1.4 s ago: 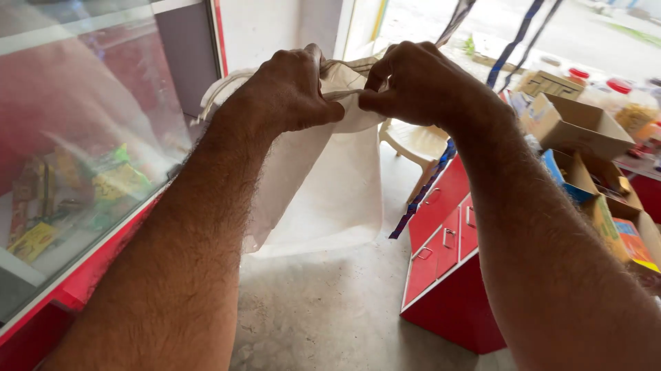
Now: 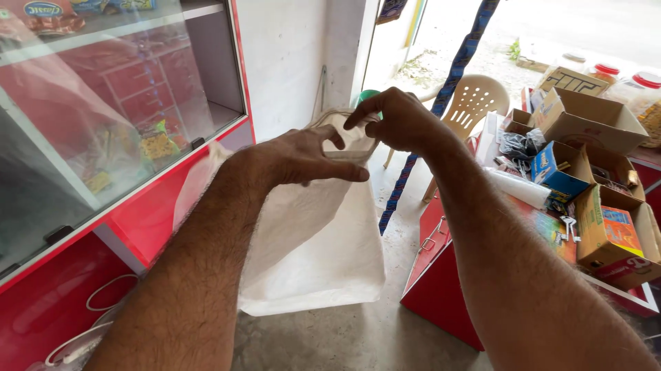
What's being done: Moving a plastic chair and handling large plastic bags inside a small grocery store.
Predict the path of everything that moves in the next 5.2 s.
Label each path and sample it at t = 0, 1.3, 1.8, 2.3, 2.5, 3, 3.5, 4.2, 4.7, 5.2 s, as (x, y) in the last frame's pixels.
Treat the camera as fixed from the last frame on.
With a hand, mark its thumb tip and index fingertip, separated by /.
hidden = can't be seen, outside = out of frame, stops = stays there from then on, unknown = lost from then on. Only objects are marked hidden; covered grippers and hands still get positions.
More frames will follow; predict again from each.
large translucent white plastic bag: (310, 237) (336, 267) (351, 268) (360, 248) (361, 243) (373, 250) (380, 254) (382, 234) (371, 203) (362, 222)
left hand: (364, 168)/(340, 147) (354, 149)/(340, 134) (380, 146)/(359, 109) (391, 135)/(380, 122) (377, 161)/(370, 134) (392, 148)/(385, 137) (382, 158)/(380, 150) (353, 174)/(351, 168) (358, 183)/(342, 175) (350, 181)/(343, 171)
right hand: (364, 131)/(343, 122) (388, 139)/(387, 137) (386, 145)/(390, 138) (386, 137)/(388, 131) (399, 121)/(400, 124) (416, 144)/(426, 142) (402, 183)/(426, 128) (421, 164)/(437, 148) (409, 153)/(428, 133) (431, 140)/(434, 143)

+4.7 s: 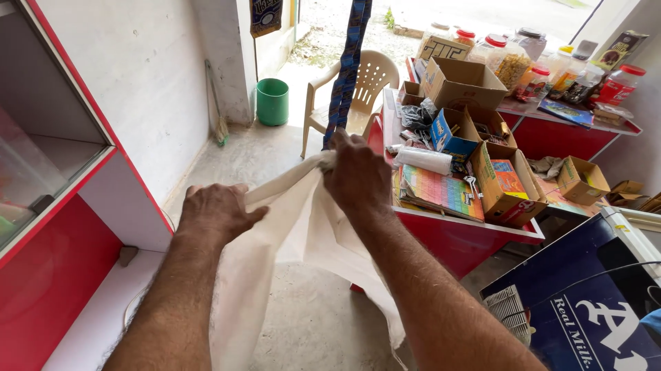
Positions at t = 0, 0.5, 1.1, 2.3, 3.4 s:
large translucent white plastic bag: (289, 232) (285, 258) (268, 269) (247, 258) (269, 311)
left hand: (269, 212)/(248, 206) (258, 214)/(247, 203) (268, 203)/(257, 186) (216, 233)/(219, 242) (265, 239)/(275, 232)
right hand: (316, 168)/(330, 141) (335, 148)/(339, 149) (298, 168)/(305, 164) (254, 234)/(255, 174) (256, 199)/(257, 206)

